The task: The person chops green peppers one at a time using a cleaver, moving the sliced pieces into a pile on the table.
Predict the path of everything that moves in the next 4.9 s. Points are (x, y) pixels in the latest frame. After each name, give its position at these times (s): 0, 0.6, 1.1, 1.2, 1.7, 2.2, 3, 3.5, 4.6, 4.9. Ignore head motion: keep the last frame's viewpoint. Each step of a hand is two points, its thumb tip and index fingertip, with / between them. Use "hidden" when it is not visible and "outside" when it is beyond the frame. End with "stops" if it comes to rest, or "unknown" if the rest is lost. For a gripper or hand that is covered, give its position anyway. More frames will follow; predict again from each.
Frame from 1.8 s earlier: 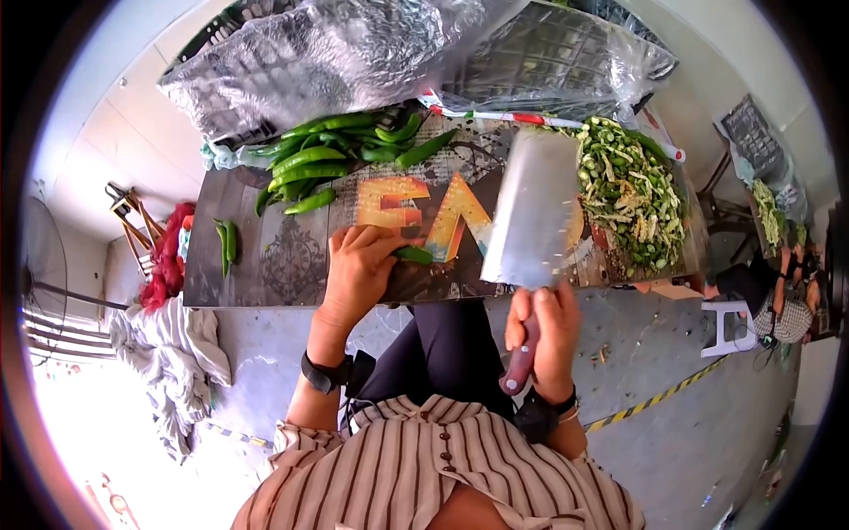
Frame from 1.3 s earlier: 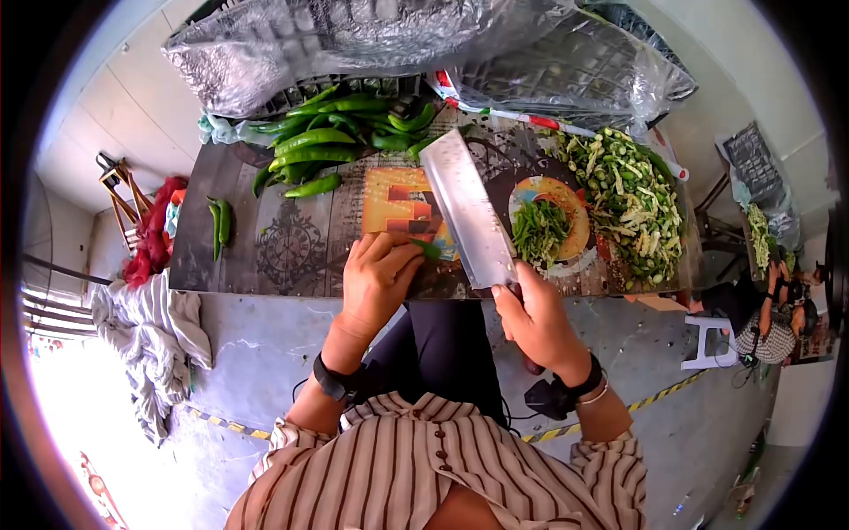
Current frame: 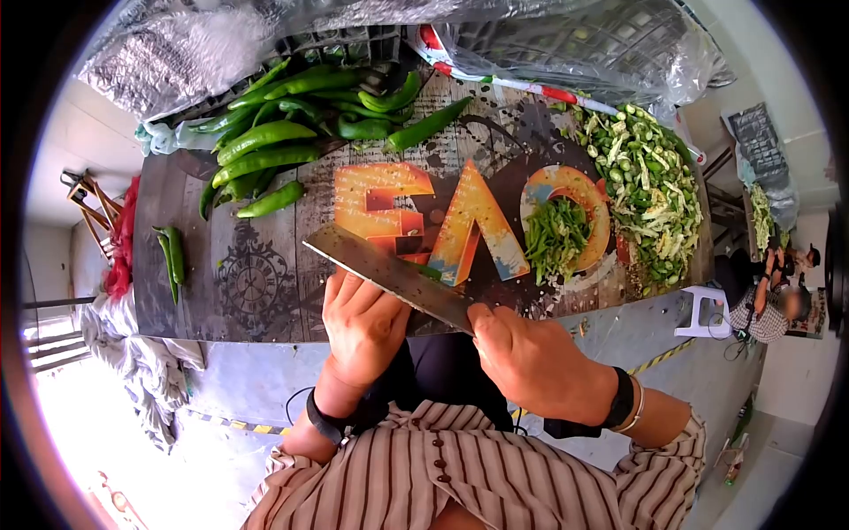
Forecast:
steel cleaver with wooden handle: (395, 278) (403, 263) (391, 242) (392, 228) (411, 245) (397, 249) (402, 250) (372, 233) (373, 229) (426, 210)
green pepper: (419, 272) (408, 267) (400, 264) (400, 266) (408, 268) (404, 266) (403, 271) (401, 267) (391, 269) (403, 277)
right hand: (488, 346)/(480, 314) (488, 334)/(493, 314) (463, 311)/(478, 296) (451, 297)/(471, 284) (478, 321)/(488, 300) (469, 321)/(485, 305) (472, 327)/(477, 296) (435, 304)/(453, 288) (429, 300)/(446, 286) (468, 286)/(487, 277)

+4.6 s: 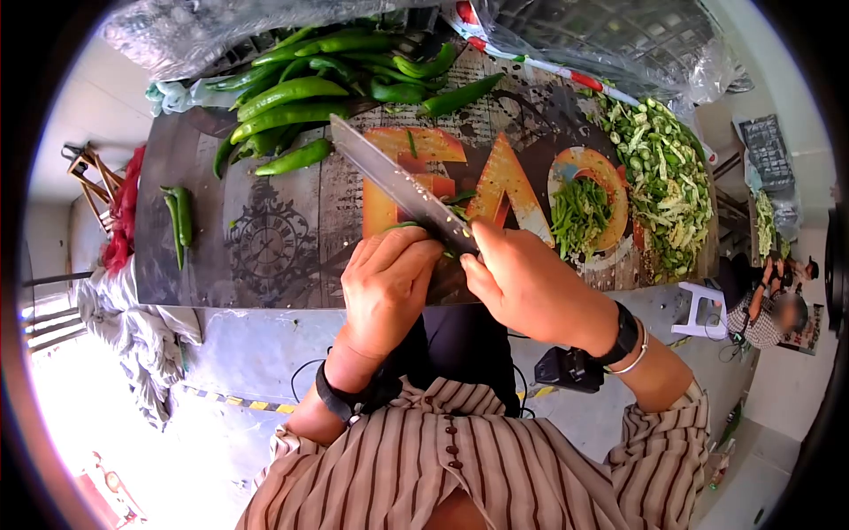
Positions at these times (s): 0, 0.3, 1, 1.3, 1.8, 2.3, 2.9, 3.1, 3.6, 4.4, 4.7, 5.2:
steel cleaver with wooden handle: (409, 189) (466, 173) (439, 213) (427, 218) (406, 216) (449, 181) (631, 226) (583, 255) (556, 256) (609, 249) (530, 231) (459, 229)
green pepper: (422, 233) (434, 243) (429, 241) (427, 241) (420, 239) (430, 249) (431, 248) (435, 250) (434, 245) (449, 261) (457, 263) (455, 268)
left hand: (429, 257)/(435, 246) (428, 257)/(435, 248) (418, 252)/(422, 240) (419, 250)/(419, 241) (416, 251)/(417, 244) (418, 252)/(416, 247) (417, 249)/(416, 245) (416, 249)/(417, 245) (411, 251)/(415, 242) (442, 268)/(444, 238) (434, 275)/(442, 258) (436, 272)/(443, 262)
right hand: (463, 265)/(480, 253) (504, 253)/(521, 246) (488, 296)/(508, 283) (479, 298)/(498, 287) (476, 299)/(490, 284) (487, 254)/(504, 242) (626, 281)/(624, 286) (592, 312)/(584, 319) (556, 298)/(553, 307) (603, 316)/(595, 311) (538, 320)/(537, 309) (501, 317)/(498, 292)

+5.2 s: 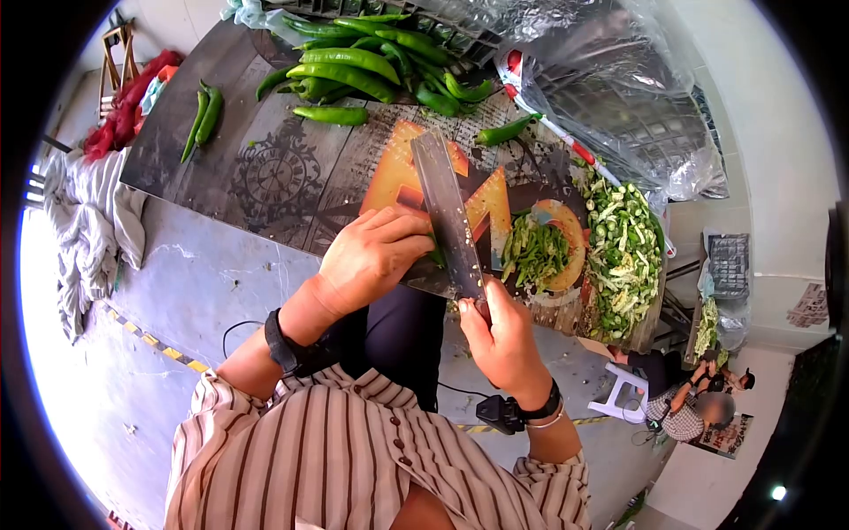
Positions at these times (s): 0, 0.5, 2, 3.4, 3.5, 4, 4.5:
steel cleaver with wooden handle: (451, 223) (442, 222) (456, 223) (445, 229) (442, 229) (437, 191) (433, 192)
right hand: (462, 307)/(465, 285) (458, 308)/(465, 287) (473, 304)/(494, 300) (465, 310)/(485, 307) (464, 309)/(484, 307) (451, 272)/(470, 266) (452, 267)/(470, 266)

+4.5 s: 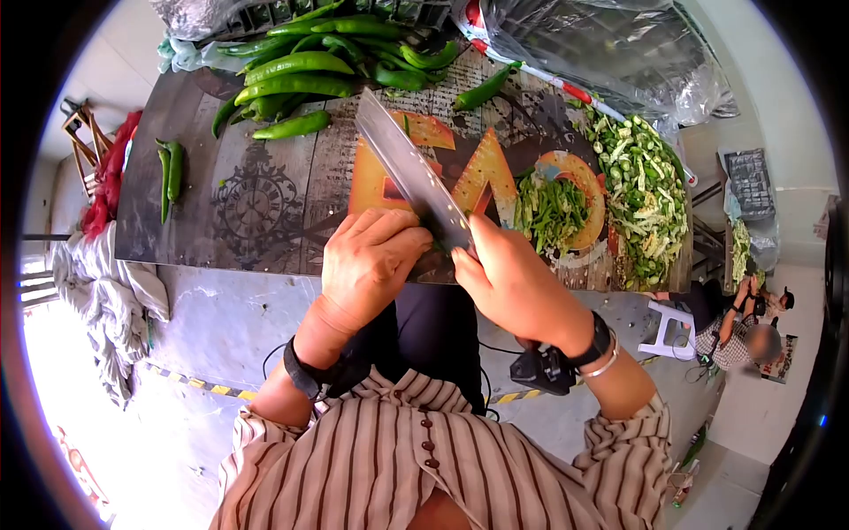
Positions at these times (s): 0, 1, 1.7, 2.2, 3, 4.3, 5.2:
steel cleaver with wooden handle: (415, 179) (430, 208) (410, 198) (423, 183) (380, 172) (408, 169) (625, 290)
green pepper: (432, 242) (420, 236) (420, 239) (417, 237) (417, 242) (411, 220) (476, 219)
left hand: (425, 248)/(426, 237) (407, 248)/(408, 236) (405, 247)/(408, 236) (402, 248)/(405, 239) (398, 247)/(403, 238) (394, 242)/(394, 237) (455, 226)/(470, 194)
right hand: (456, 257)/(475, 250) (477, 294)/(500, 289) (458, 275)/(475, 266) (474, 267)/(491, 259) (434, 242)/(453, 235) (458, 250)/(482, 247) (601, 338)/(596, 347)

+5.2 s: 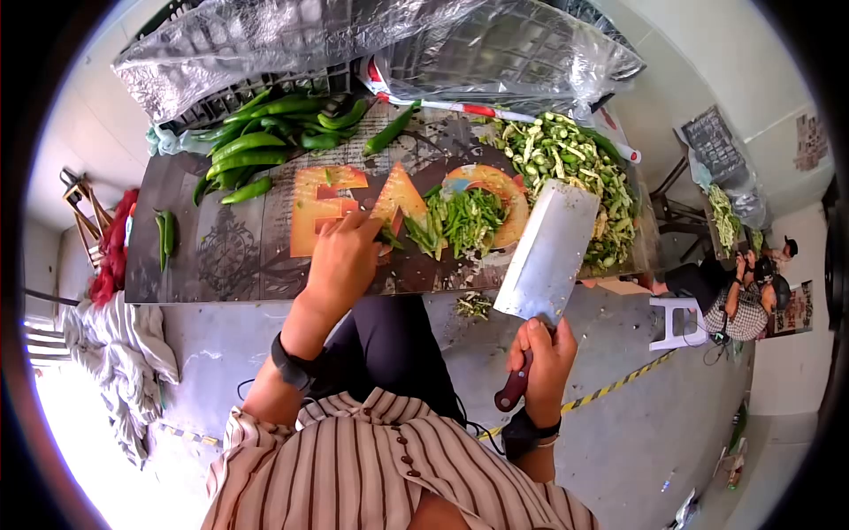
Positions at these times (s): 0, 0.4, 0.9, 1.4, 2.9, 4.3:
steel cleaver with wooden handle: (545, 268) (558, 284) (536, 281) (529, 288) (515, 292) (512, 293)
left hand: (372, 246)/(378, 217) (425, 236)/(433, 201) (402, 256)/(408, 216) (451, 254)/(460, 233) (472, 231)/(483, 229) (485, 203)/(501, 185)
right hand: (533, 320)/(531, 331) (543, 329)/(541, 340) (525, 324)/(523, 331) (518, 332)/(519, 343) (504, 337)/(503, 348) (502, 337)/(502, 347)

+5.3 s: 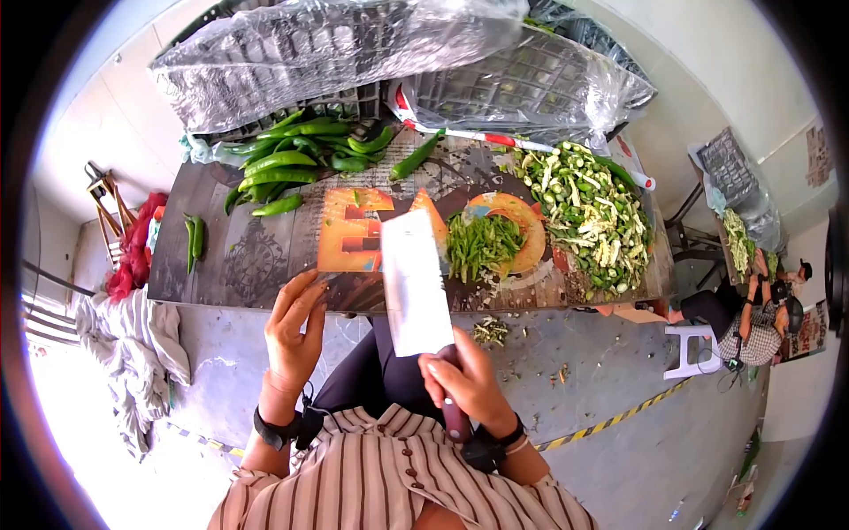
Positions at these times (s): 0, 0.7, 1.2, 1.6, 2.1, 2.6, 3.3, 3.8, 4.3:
steel cleaver with wooden handle: (419, 298) (367, 254) (473, 257) (450, 276) (482, 270) (485, 271) (481, 275) (464, 254) (440, 246)
long dark green pepper: (417, 156) (417, 156) (417, 156) (417, 156) (417, 156) (423, 149) (372, 243) (395, 261) (398, 259)
left hand: (317, 305)/(322, 287) (284, 304)/(289, 291) (313, 308)/(321, 295) (325, 302)/(334, 287) (386, 194)/(395, 178) (404, 171)/(420, 145) (370, 274)/(385, 239) (394, 271)/(394, 251) (396, 266)/(395, 251)
right hand: (429, 363)/(422, 339) (370, 296)/(371, 291) (474, 300)/(475, 299) (459, 329)/(460, 329) (483, 316)/(483, 317) (486, 319)/(487, 321) (483, 318)/(483, 319) (469, 306)/(460, 286) (446, 301)/(441, 270)

